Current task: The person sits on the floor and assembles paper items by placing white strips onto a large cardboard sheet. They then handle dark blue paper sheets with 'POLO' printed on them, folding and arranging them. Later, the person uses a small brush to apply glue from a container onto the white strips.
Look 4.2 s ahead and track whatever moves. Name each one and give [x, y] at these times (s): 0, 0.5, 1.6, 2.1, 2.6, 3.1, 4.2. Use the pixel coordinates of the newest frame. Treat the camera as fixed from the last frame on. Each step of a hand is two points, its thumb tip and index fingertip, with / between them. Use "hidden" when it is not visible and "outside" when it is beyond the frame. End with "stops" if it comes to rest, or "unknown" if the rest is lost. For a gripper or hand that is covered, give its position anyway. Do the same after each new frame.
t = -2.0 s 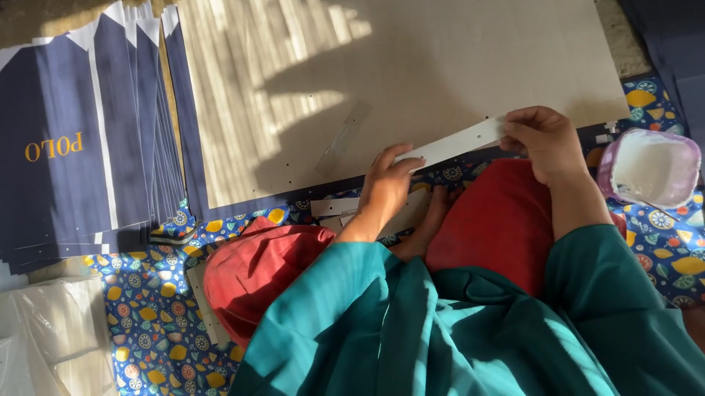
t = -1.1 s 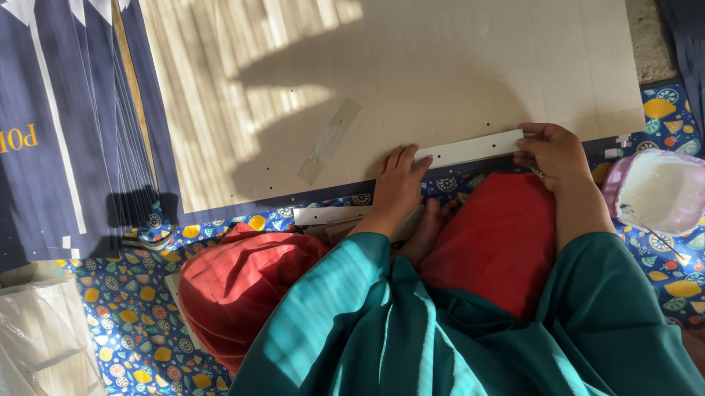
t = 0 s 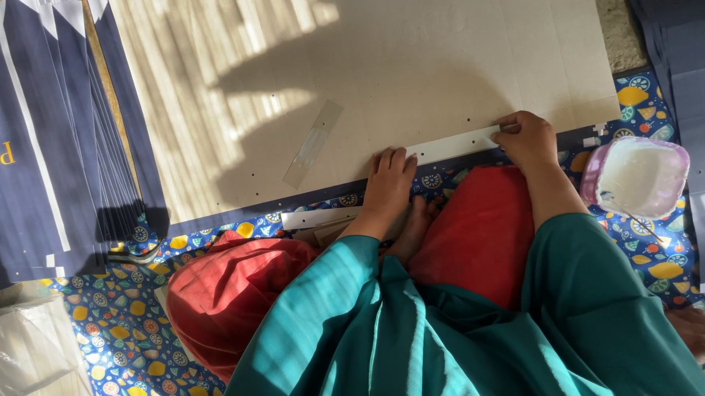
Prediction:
white cardboard strip with holes: [449, 146] [449, 145] [449, 148] [444, 149] [458, 143] [458, 143] [465, 143]
left hand: [404, 172]/[415, 158] [402, 175]/[414, 157] [416, 175]/[428, 156] [417, 180]/[425, 157] [411, 191]/[416, 161] [412, 188]/[421, 161] [405, 194]/[406, 166]
right hand: [500, 133]/[500, 120] [495, 136]/[504, 126] [469, 137]/[464, 140] [460, 139]/[455, 145] [434, 158]/[442, 143] [500, 132]/[503, 127] [428, 168]/[431, 165]

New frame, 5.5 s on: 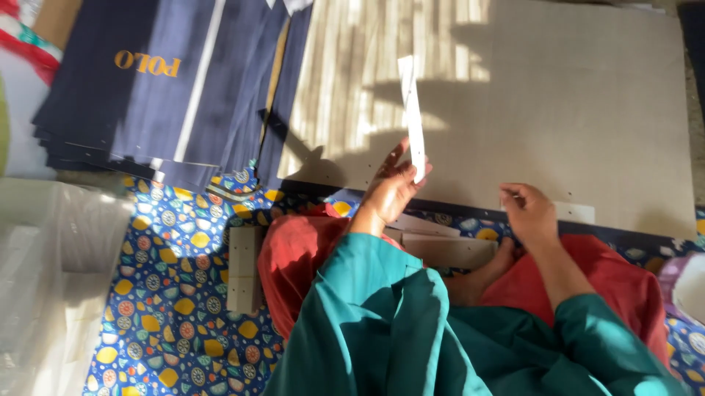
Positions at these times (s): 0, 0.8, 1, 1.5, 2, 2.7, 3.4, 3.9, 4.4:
white cardboard strip with holes: [413, 119] [343, 114] [341, 108] [358, 101] [401, 115] [360, 183] [357, 185] stops
left hand: [416, 169]/[409, 142] [346, 175]/[358, 142] [334, 170]/[348, 138] [328, 160]/[339, 146] [278, 139]/[297, 137] [253, 151]/[254, 147] [319, 172]/[324, 172] [314, 177]/[318, 174] [314, 178]/[318, 173]
right hand: [503, 194]/[503, 188] [354, 121]/[356, 110] [357, 113]/[358, 120] [411, 169]/[411, 171] [440, 104]/[449, 93] [387, 187]/[391, 177] stops

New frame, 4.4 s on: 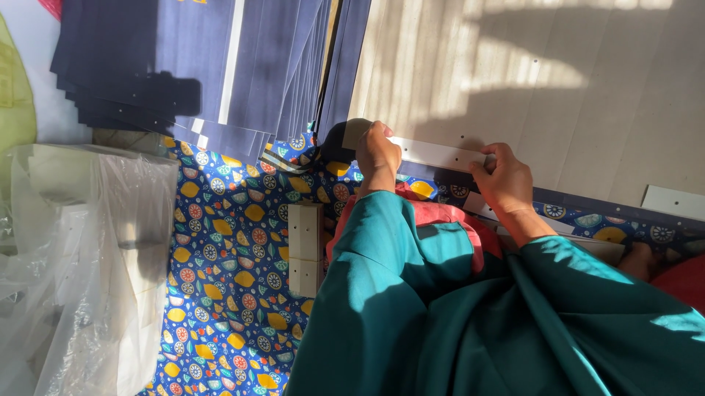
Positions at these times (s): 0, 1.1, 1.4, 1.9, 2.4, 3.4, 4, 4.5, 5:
left hand: [386, 144]/[391, 137] [386, 146]/[390, 137] [391, 148]/[390, 137] [391, 147]/[368, 128] [393, 141]/[361, 141] [387, 139]/[361, 138] [388, 138]/[361, 138] [388, 141]/[361, 138] [409, 151]/[391, 127]
right hand: [476, 164]/[486, 152] [476, 165]/[480, 158] [477, 166]/[480, 158] [444, 177]/[433, 159] [438, 170]/[423, 150] [432, 170]/[408, 147] [442, 168]/[421, 154] [480, 182]/[474, 166] [480, 181]/[474, 161]

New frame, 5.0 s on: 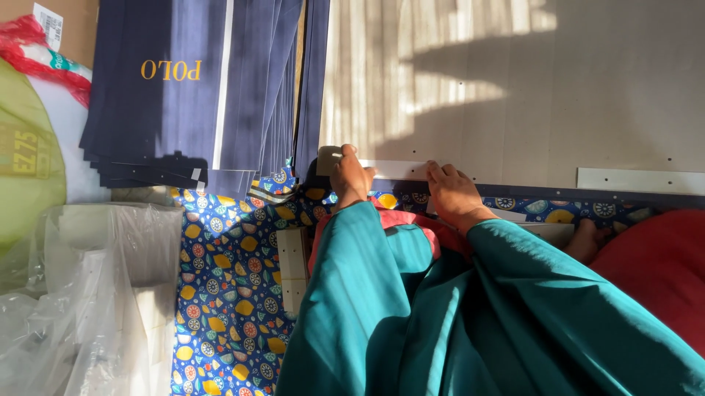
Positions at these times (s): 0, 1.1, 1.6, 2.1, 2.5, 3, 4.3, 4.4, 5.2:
large navy POLO paper sheet with beige back: [512, 86] [517, 74] [566, 62] [619, 53] [531, 63] [496, 43] [486, 53] [484, 56] [526, 55]
left hand: [373, 170]/[354, 153] [519, 229]/[527, 188] [523, 232]/[533, 186] [528, 225]/[542, 177] [494, 216]/[521, 189] [416, 162]/[406, 162] [442, 167]/[444, 135] [451, 170]/[444, 138] [474, 166]/[495, 140]
right hand: [437, 187]/[428, 171] outside outside outside [562, 232]/[569, 234] [560, 205]/[571, 162] [561, 157]/[567, 121] [559, 157]/[564, 122] [589, 172]/[586, 136]

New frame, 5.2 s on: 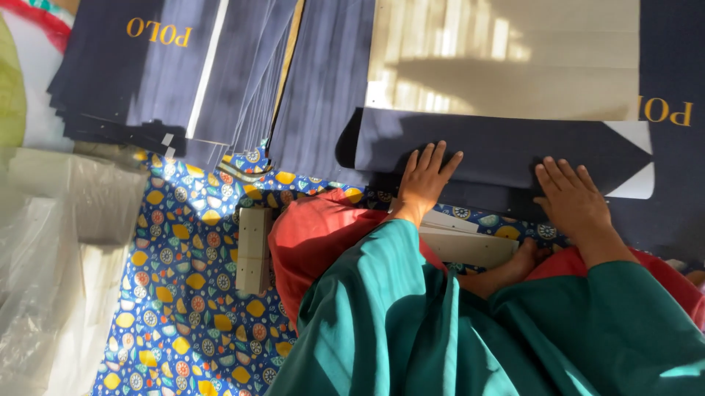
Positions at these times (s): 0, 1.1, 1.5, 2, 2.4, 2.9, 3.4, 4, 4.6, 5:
large navy POLO paper sheet with beige back: [501, 82] [505, 97] [502, 93] [507, 91] [497, 85] [492, 84] [498, 78] [499, 85] [489, 73] [481, 54]
left hand: [438, 176]/[460, 155] [447, 184]/[443, 158] [446, 186]/[443, 159] [449, 184]/[446, 158] [434, 169]/[434, 146] [428, 168]/[427, 144] [405, 149]/[386, 129] [412, 162]/[388, 129] [390, 157]/[371, 134] [394, 156]/[365, 134]
right hand: [538, 198]/[540, 164] [506, 202]/[516, 173] [536, 184]/[551, 164] [627, 197]/[671, 185] [559, 187]/[587, 156] [421, 207]/[436, 172] [423, 205]/[440, 170] [473, 202]/[501, 174] [537, 202]/[583, 184] [564, 192]/[590, 196]

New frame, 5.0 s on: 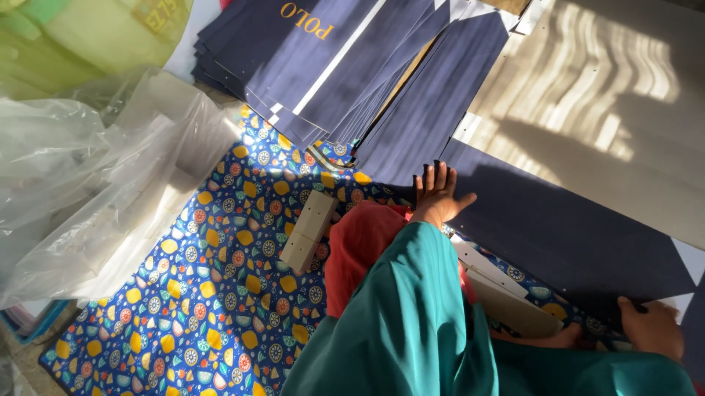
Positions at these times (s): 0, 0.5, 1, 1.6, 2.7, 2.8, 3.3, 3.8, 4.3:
large navy POLO paper sheet with beige back: [589, 137] [603, 155] [612, 167] [633, 191] [631, 156] [633, 162] [658, 185] [569, 178] [602, 184]
left hand: [476, 196]/[452, 168] [483, 246]/[500, 226] [504, 266]/[514, 264] [518, 236]/[521, 219] [439, 183]/[434, 158] [435, 184]/[433, 163] [490, 216]/[471, 193] [556, 331]/[560, 275] [503, 215]/[512, 189]
right hand: [622, 293]/[646, 307] [574, 293]/[574, 290] [558, 278]/[561, 286] outside [588, 273]/[598, 260] [586, 273]/[595, 259] [506, 256]/[529, 236] [588, 292]/[578, 281] outside

